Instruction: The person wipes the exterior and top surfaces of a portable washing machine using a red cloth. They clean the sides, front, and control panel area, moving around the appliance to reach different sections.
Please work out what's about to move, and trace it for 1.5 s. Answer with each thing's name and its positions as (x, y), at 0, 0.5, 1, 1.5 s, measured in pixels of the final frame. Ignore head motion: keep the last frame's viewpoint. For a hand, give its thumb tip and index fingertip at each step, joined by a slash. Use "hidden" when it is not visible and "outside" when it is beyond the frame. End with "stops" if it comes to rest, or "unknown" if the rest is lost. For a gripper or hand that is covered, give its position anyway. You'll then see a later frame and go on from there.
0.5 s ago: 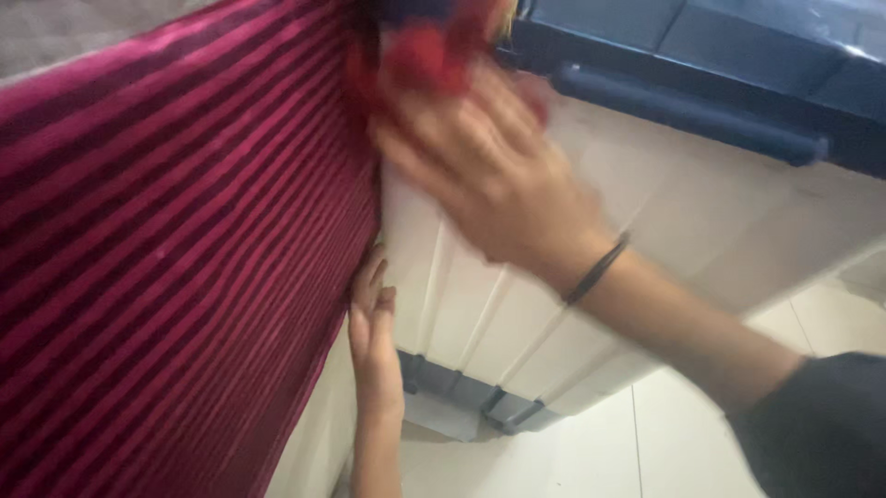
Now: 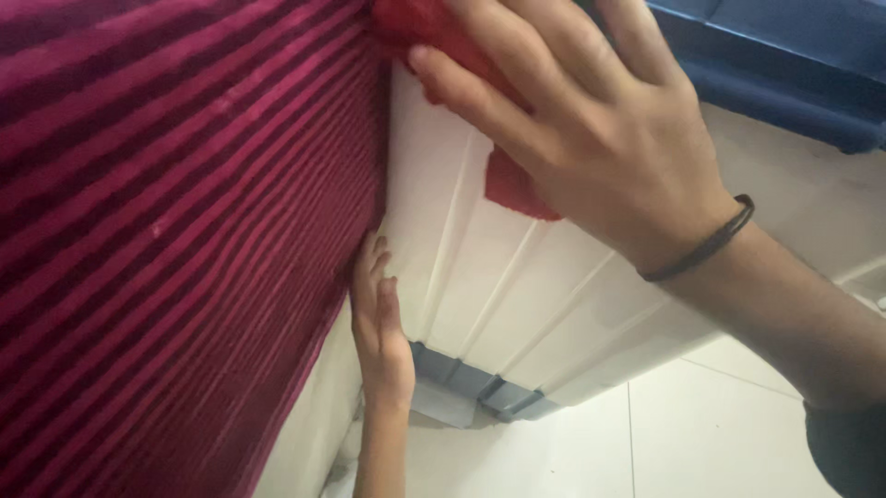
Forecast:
red cloth: (471, 90) (433, 272) (438, 294) (439, 267)
left hand: (388, 285)/(376, 239) (434, 305)/(406, 260) (440, 332)/(421, 307) (425, 323)/(418, 289)
right hand: (497, 160)/(438, 123) (456, 311)/(424, 281) (458, 344)/(441, 311) (445, 332)/(435, 305)

